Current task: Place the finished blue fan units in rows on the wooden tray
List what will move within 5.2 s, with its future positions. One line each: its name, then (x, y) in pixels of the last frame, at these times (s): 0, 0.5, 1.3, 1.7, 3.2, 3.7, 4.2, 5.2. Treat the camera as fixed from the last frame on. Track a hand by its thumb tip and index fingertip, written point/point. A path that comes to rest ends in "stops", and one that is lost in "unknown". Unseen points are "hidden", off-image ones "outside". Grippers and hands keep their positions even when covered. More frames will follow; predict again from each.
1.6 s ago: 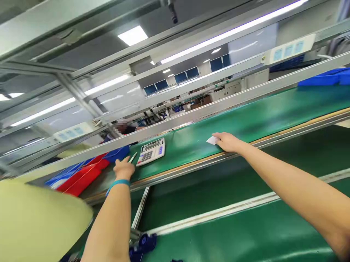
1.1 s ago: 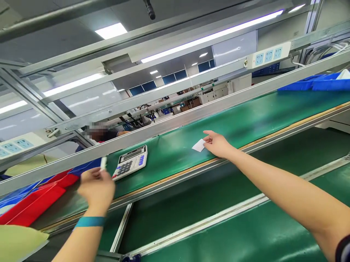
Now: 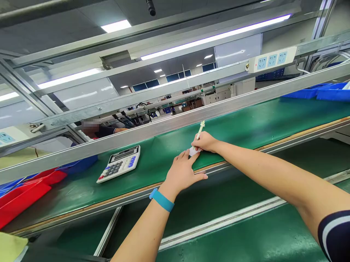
white pen: (200, 132) (199, 133) (203, 137) (185, 129) hidden hidden hidden hidden
left hand: (206, 176)/(199, 151) (205, 175)/(200, 152) (205, 163)/(193, 152) (176, 162)/(167, 155) unknown
right hand: (193, 146)/(195, 145) (193, 148)/(195, 147) (199, 139)/(196, 137) (187, 139)/(188, 137) outside outside outside outside

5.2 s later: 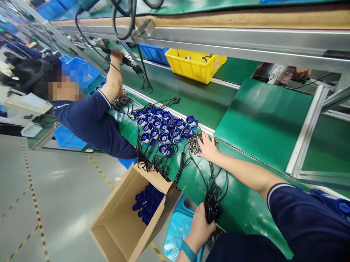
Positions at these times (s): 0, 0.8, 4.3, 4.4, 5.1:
bundle of black cables with copper coils: (209, 182) (205, 188) (283, 208) (296, 196) (296, 196)
left hand: (211, 222)/(210, 209) (207, 229)/(205, 217) (174, 222)/(172, 217) (170, 226)/(169, 222) (147, 163)/(139, 159)
right hand: (197, 155)/(198, 139) (195, 157)/(191, 146) (264, 187)/(266, 173) (240, 175)/(241, 161) (142, 126)/(142, 117)

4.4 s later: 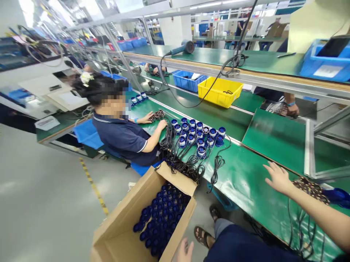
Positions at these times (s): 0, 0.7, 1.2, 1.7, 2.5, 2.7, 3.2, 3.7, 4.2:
blue fan unit with black cable: hidden hidden hidden hidden hidden (235, 149) (234, 152) (244, 162) (240, 158)
left hand: (199, 233)/(195, 232) (181, 162)/(170, 159) (174, 155)/(165, 156) unknown
right hand: (265, 177)/(263, 166) (177, 131)/(177, 124) (172, 131)/(172, 127) (175, 135)/(175, 130) (189, 139)/(186, 132) (237, 143)/(234, 136) (231, 155)/(233, 148) (255, 163)/(250, 157) (238, 160)/(237, 153)

